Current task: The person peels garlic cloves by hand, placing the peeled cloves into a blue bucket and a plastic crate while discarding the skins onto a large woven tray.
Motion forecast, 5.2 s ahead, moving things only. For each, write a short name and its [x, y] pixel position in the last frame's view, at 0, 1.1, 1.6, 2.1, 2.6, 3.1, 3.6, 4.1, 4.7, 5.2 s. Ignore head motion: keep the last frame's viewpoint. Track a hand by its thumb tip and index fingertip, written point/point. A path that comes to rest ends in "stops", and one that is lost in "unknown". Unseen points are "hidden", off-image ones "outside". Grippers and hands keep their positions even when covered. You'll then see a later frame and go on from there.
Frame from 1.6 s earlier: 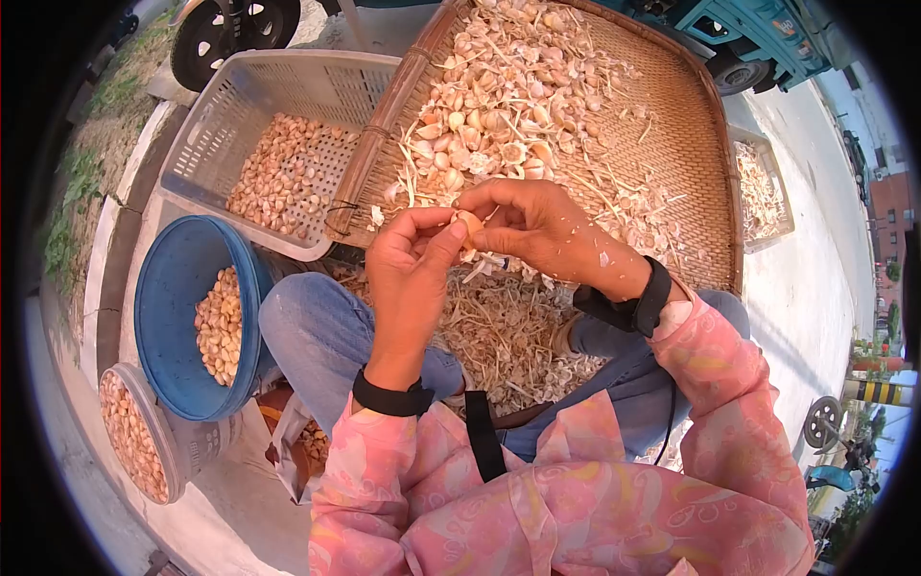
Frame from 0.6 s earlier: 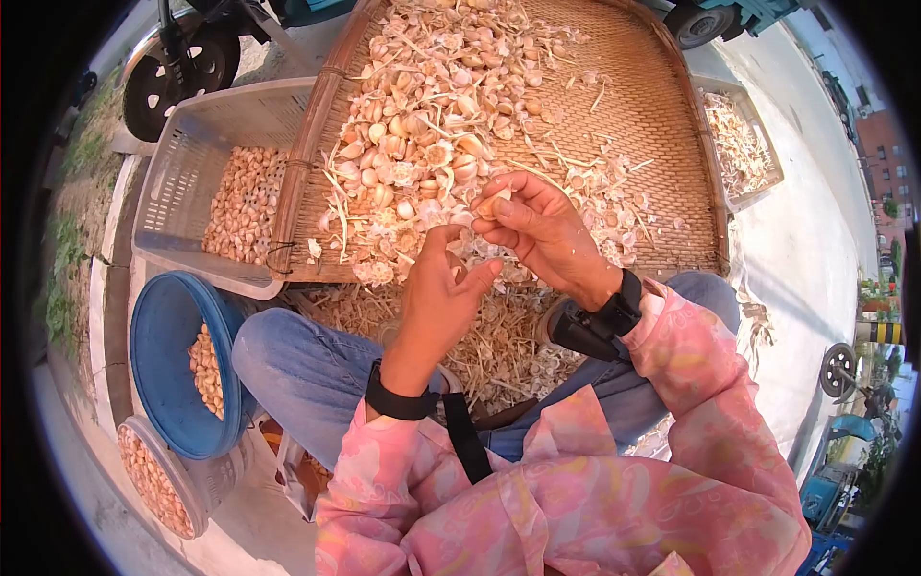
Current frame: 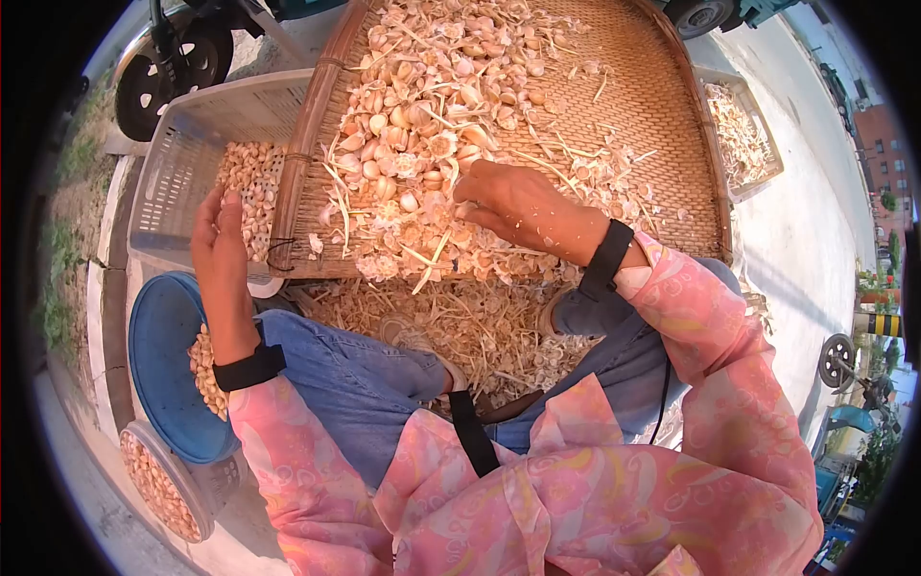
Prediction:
garlic clove: hidden hidden hidden hidden [458, 203] [451, 230] hidden hidden hidden hidden
right hand: [475, 209]/[474, 201] [480, 205]/[472, 187] [488, 201]/[482, 191] [480, 223]/[475, 204] [477, 204]/[470, 183] [491, 192]/[476, 172] [474, 202]/[469, 188] [479, 212]/[471, 197] [480, 205]/[479, 192] [492, 164]/[480, 147]

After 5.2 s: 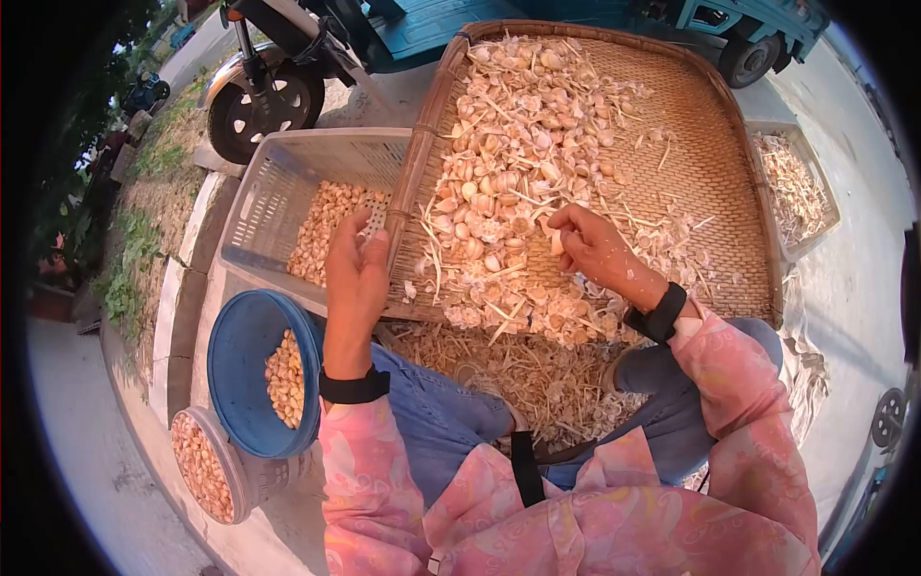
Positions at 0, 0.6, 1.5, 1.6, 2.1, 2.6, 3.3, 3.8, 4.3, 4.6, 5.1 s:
garlic clove: [555, 242] hidden hidden hidden [442, 203] hidden hidden hidden hidden hidden hidden
garlic clove: hidden hidden hidden [554, 253] [398, 341] hidden hidden hidden hidden hidden hidden
left hand: [385, 237]/[379, 219] [489, 229]/[488, 223] [564, 253]/[561, 241] [558, 259]/[552, 249] [388, 354]/[399, 327] outside unknown
right hand: [564, 236]/[555, 221] [716, 540]/[687, 544] [783, 536]/[800, 525] [759, 533]/[777, 525] [457, 223]/[438, 198] [507, 360]/[491, 339] [531, 386]/[510, 373] [532, 387]/[516, 376] [538, 390]/[523, 375] [536, 396]/[518, 382] [540, 404]/[527, 393]

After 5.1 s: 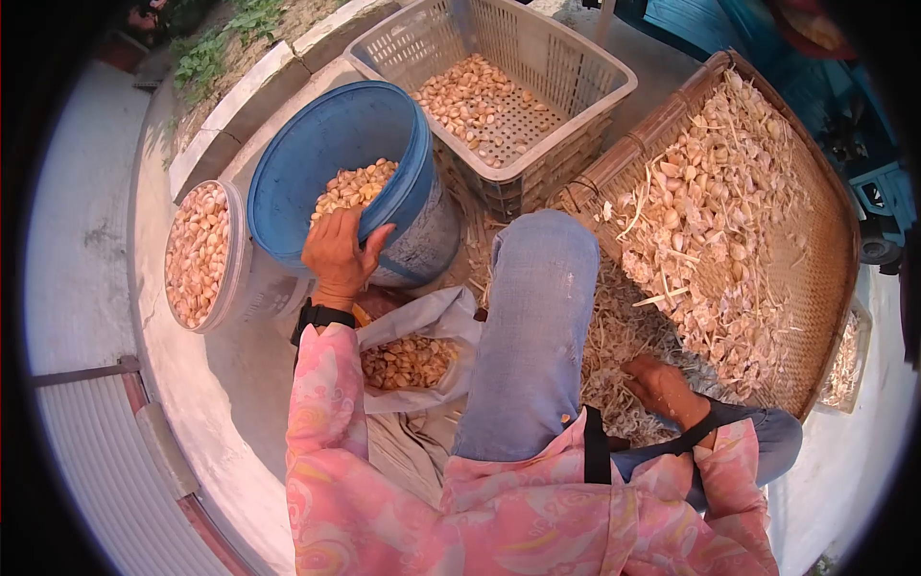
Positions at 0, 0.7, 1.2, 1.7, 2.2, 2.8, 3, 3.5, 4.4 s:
blue plastic bucket: [348, 180] [360, 164] [350, 157] stops
left hand: [392, 224]/[363, 213] [443, 156]/[428, 158] [423, 269]/[418, 242] [358, 356]/[348, 335] [417, 282]/[409, 265] [319, 220]/[307, 209] [578, 201]/[572, 182] [719, 266]/[715, 257] [719, 218]/[721, 221]
right hand: [632, 383]/[628, 367] [635, 381]/[631, 367] [611, 410]/[607, 399] [536, 413]/[524, 419] [505, 381]/[501, 381] [662, 314]/[655, 306] [772, 272]/[770, 265] [735, 279]/[742, 262] [735, 262]/[742, 252]

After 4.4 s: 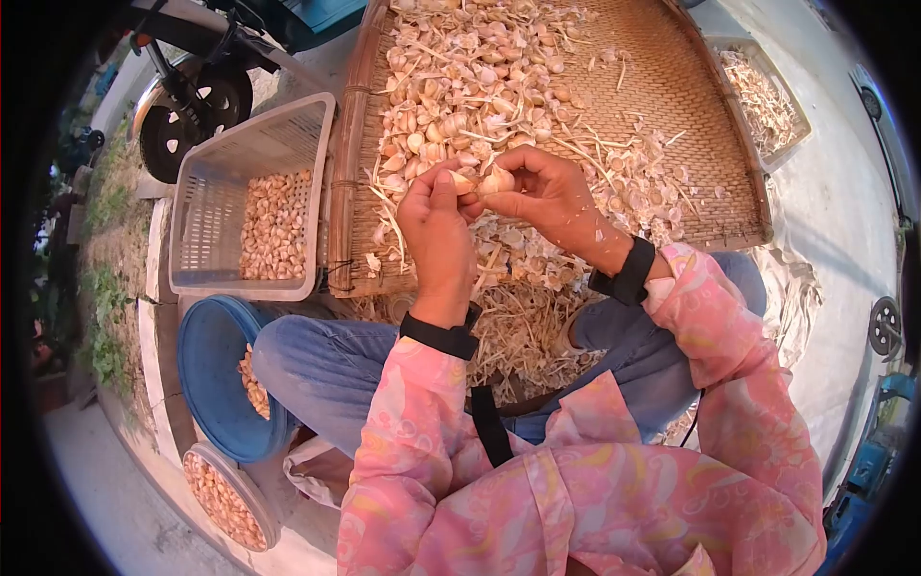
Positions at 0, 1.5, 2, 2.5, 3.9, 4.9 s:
garlic clove: hidden [466, 216] [436, 241] [392, 281] hidden hidden
left hand: [442, 174]/[454, 167] [443, 212]/[451, 196] unknown
right hand: [488, 199]/[492, 177] [493, 162]/[489, 173] [506, 207]/[509, 201] [493, 191]/[493, 179] [486, 209]/[479, 186] [482, 203]/[483, 185]

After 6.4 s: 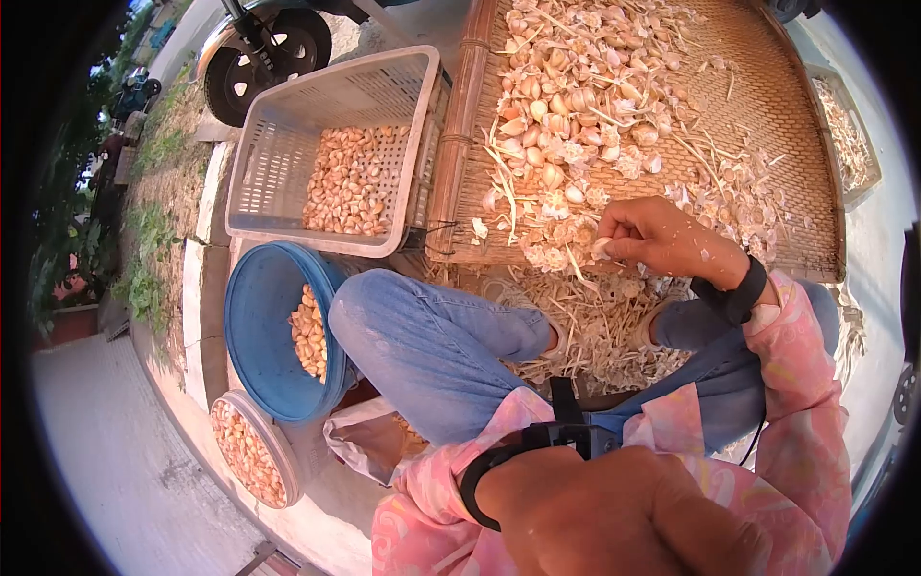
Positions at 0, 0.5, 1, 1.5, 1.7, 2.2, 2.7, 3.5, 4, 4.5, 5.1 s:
garlic clove: [602, 249] [583, 210] [684, 433] hidden hidden hidden hidden hidden hidden hidden hidden
right hand: [610, 249]/[613, 244] [596, 214]/[597, 202] [588, 192]/[585, 178] [599, 208]/[596, 183] [602, 207]/[606, 190] [598, 200]/[610, 211] [616, 204]/[632, 203] [663, 162]/[662, 150] [628, 183]/[628, 175] [622, 178]/[622, 173] [609, 177]/[608, 168]

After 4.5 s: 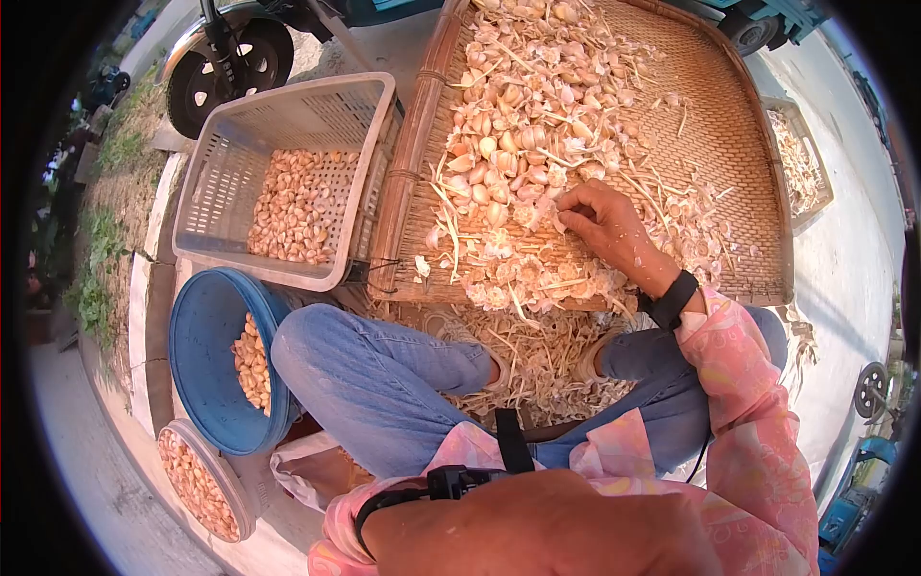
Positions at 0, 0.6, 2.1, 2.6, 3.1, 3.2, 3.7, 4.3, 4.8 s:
garlic clove: hidden [542, 223] hidden [351, 217] hidden hidden hidden hidden hidden
garlic clove: hidden hidden [561, 206] [570, 201] hidden hidden hidden [276, 212] hidden
garlic clove: hidden hidden hidden hidden hidden hidden [541, 192] outside hidden
right hand: [567, 217]/[567, 212] [555, 218]/[554, 208] [590, 221]/[584, 197] [573, 196]/[565, 191] [806, 436]/[793, 416] [833, 486]/[830, 482] unknown

